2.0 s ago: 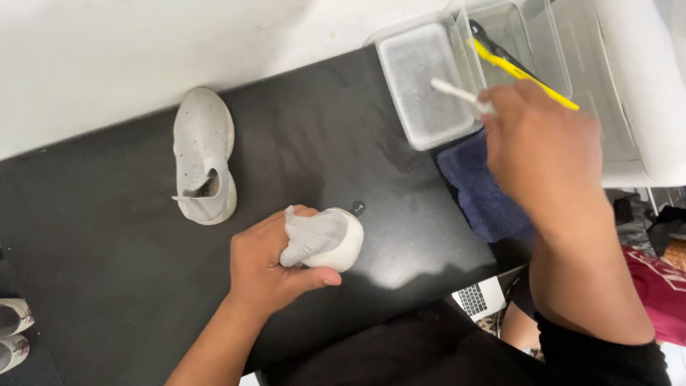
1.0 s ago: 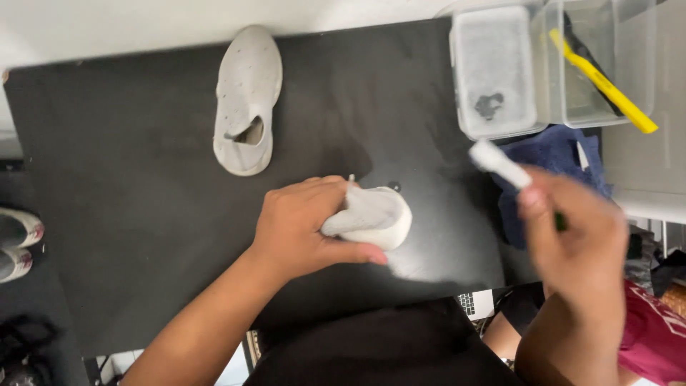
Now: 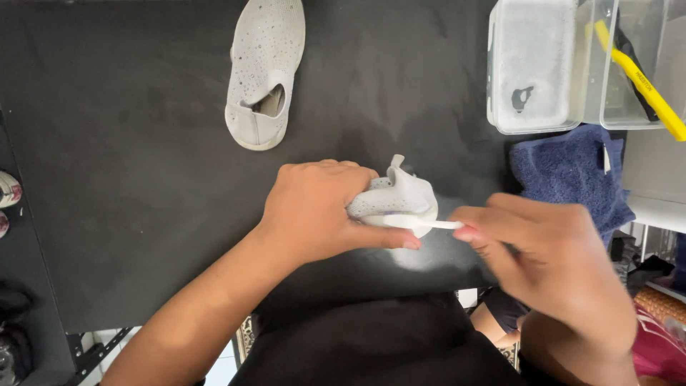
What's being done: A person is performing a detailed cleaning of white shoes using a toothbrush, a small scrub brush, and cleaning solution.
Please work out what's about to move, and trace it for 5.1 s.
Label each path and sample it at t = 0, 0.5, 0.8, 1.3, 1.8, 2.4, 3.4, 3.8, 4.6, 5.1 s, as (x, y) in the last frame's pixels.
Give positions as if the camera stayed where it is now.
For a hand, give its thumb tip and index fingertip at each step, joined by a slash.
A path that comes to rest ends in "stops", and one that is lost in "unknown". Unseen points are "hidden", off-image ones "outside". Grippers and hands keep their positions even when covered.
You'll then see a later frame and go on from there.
small white speckled shoe: (386, 203) (370, 189) (370, 183) (371, 179) (384, 190) (391, 201) (389, 200) (388, 203) (381, 196) (387, 201)
white toothbrush with blue bristles: (448, 225) (445, 204) (436, 221) (436, 208) (459, 209) (463, 214) (461, 212) (458, 223) (453, 208) (454, 210)
left hand: (413, 246)/(354, 214) (391, 227)/(372, 188) (382, 215)/(370, 193) (383, 200)/(364, 208) (398, 222)/(369, 222) (403, 234)/(394, 201) (403, 232)/(380, 212) (403, 236)/(382, 209) (394, 229)/(346, 229) (399, 236)/(375, 218)
right hand: (464, 234)/(450, 228) (452, 213)/(435, 216) (431, 229)/(416, 242) (446, 214)/(420, 237) (466, 216)/(460, 246) (471, 224)/(480, 255) (470, 214)/(467, 249) (468, 224)/(465, 259) (460, 215)/(461, 249) (461, 219)/(464, 247)

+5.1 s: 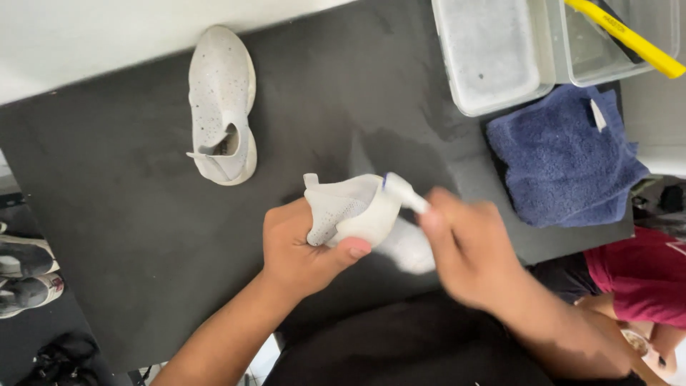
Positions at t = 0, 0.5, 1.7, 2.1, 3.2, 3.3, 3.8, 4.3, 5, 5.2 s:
small white speckled shoe: (349, 211) (379, 226) (382, 234) (382, 232) (378, 226) (378, 230) (354, 219) (353, 251) (350, 259) (349, 252)
white toothbrush with blue bristles: (421, 206) (464, 232) (458, 245) (423, 247) (434, 243) (463, 237) (435, 218) (425, 265) (414, 264) (418, 269)
left hand: (359, 246)/(347, 229) (407, 266)/(356, 212) (406, 272)/(386, 212) (408, 271)/(386, 213) (406, 263)/(385, 208) (406, 265)/(383, 213) (372, 264)/(356, 196) (360, 326)/(370, 213) (365, 313)/(350, 223) (361, 303)/(349, 221)
right hand: (427, 216)/(442, 241) (472, 236)/(516, 249) (457, 259)/(516, 270) (436, 260)/(485, 277) (436, 253)/(481, 271) (460, 253)/(499, 267) (445, 224)/(453, 259) (426, 263)/(458, 286) (418, 262)/(449, 282) (417, 274)/(438, 288)

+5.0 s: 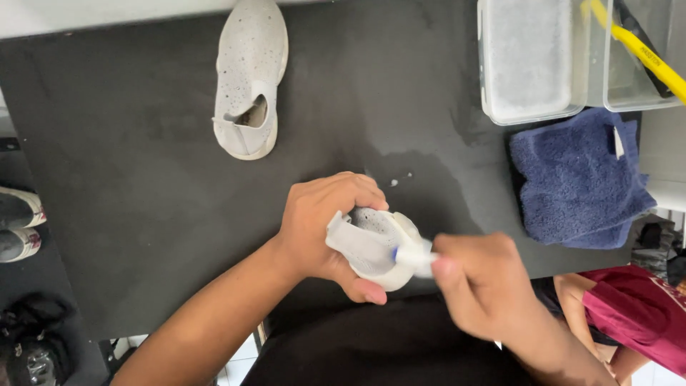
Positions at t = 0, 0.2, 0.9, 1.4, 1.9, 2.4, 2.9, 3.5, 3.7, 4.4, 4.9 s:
small white speckled shoe: (373, 247) (373, 239) (368, 220) (353, 209) (363, 215) (373, 231) (371, 231) (377, 235) stops
white toothbrush with blue bristles: (432, 261) (437, 266) (429, 262) (414, 252) (433, 232) outside (651, 89) (673, 91) outside (552, 120) (570, 125)
left hand: (386, 302)/(375, 210) (384, 292)/(373, 209) (370, 254)/(373, 196) (346, 246)/(365, 186) (361, 252)/(372, 193) (383, 278)/(376, 204) (381, 280)/(374, 205) (389, 283)/(377, 206) stops
right hand: (439, 259)/(463, 283) (440, 270)/(452, 288) (425, 265)/(431, 273) (414, 258)/(426, 276) (436, 236)/(459, 263) outside (678, 92)/(675, 95) (675, 105)/outside outside (562, 136)/(573, 129) (587, 143)/(591, 137)

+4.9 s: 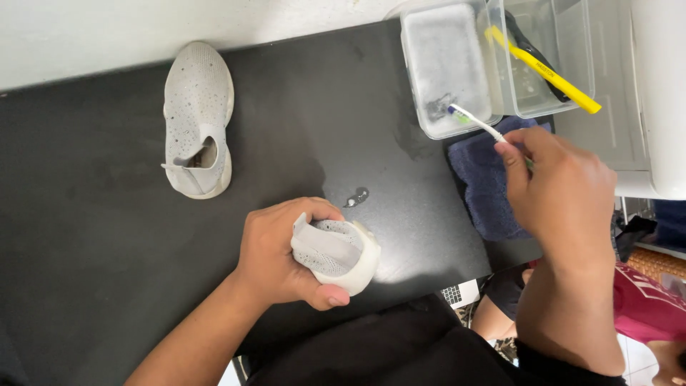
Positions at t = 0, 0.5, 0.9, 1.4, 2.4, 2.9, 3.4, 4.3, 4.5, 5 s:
small white speckled shoe: (334, 254) (343, 246) (355, 241) (357, 243) (355, 242) (349, 242) (341, 239) (329, 244) (319, 248) (316, 256)
white toothbrush with blue bristles: (494, 133) (468, 193) (419, 252) (416, 258) (397, 251) (418, 258) (412, 261) (399, 245) (394, 257) (389, 267)
left hand: (347, 299)/(332, 230) (344, 295)/(340, 226) (343, 216)/(353, 239) (350, 220)/(329, 252) (344, 217)/(323, 251) (331, 213)/(325, 252) (312, 209)/(305, 250) (357, 270)/(336, 203) (322, 254)/(335, 225) (296, 248)/(329, 235)
right hand: (510, 148)/(513, 142) (479, 199)/(466, 205) (436, 261)/(424, 251) (431, 265)/(429, 258) (408, 262)/(404, 250) (423, 267)/(425, 267) (417, 269)/(400, 262) (397, 251)/(407, 268) (405, 264)/(403, 276) (394, 267)/(426, 285)

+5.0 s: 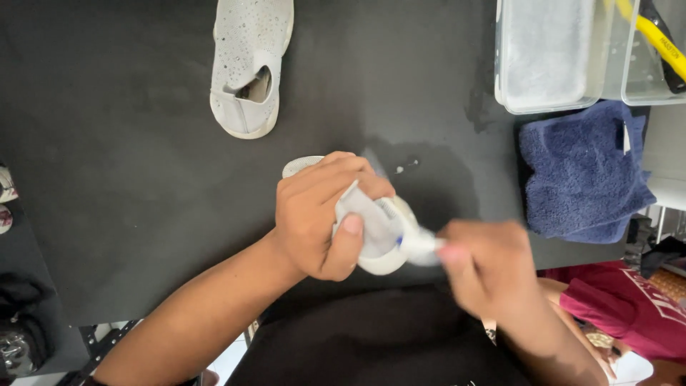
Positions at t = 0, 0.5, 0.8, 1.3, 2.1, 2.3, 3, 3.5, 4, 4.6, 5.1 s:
small white speckled shoe: (370, 223) (372, 241) (378, 232) (390, 214) (378, 200) (377, 200) (379, 199) (376, 196) (370, 207) (373, 218) (369, 217)
white toothbrush with blue bristles: (434, 247) (427, 235) (435, 245) (452, 236) (425, 245) (426, 245) (404, 257) (427, 234) (429, 223) (425, 232) (427, 215)
left hand: (354, 211)/(383, 203) (359, 234)/(387, 222) (366, 218)/(394, 214) (373, 189)/(379, 208) (348, 161)/(343, 217) (347, 175)/(345, 210) (350, 176)/(377, 192) (339, 160)/(332, 216) (343, 181)/(381, 184) (352, 198)/(384, 207) (345, 197)/(379, 197)
right hand: (445, 248)/(471, 273) (435, 235)/(463, 265) (445, 249)/(462, 275) (458, 246)/(476, 268) (425, 249)/(431, 243) (422, 246)/(426, 250) (401, 264)/(421, 271) (421, 242)/(426, 241) (431, 229)/(447, 263) (432, 242)/(457, 275) (434, 218)/(452, 261)

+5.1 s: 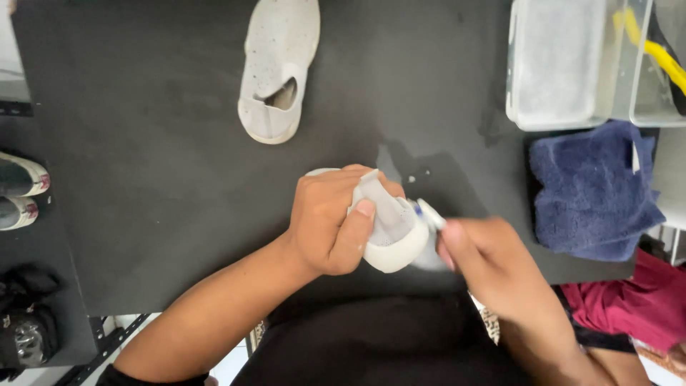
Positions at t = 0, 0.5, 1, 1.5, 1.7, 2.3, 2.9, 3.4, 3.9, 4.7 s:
small white speckled shoe: (386, 221) (385, 225) (391, 210) (390, 214) (390, 213) (393, 225) (376, 234) (384, 239) (384, 236) (378, 235)
white toothbrush with blue bristles: (439, 223) (437, 231) (449, 224) (437, 251) (442, 247) (446, 234) (461, 250) (415, 223) (445, 221) (440, 252)
left hand: (364, 200)/(395, 203) (366, 202)/(394, 212) (366, 186)/(400, 190) (367, 188)/(397, 198) (364, 189)/(397, 190) (375, 205)/(399, 203) (366, 228)/(392, 221) (371, 233)/(380, 226) (367, 229)/(385, 217) (358, 226)/(382, 218)
right hand: (446, 226)/(462, 270) (443, 237)/(454, 282) (446, 227)/(454, 248) (438, 253)/(437, 254) (439, 251)/(442, 245) (449, 238)/(475, 268) (463, 253)/(486, 278) (422, 223)/(447, 256) (452, 220)/(479, 255) (445, 249)/(456, 270)

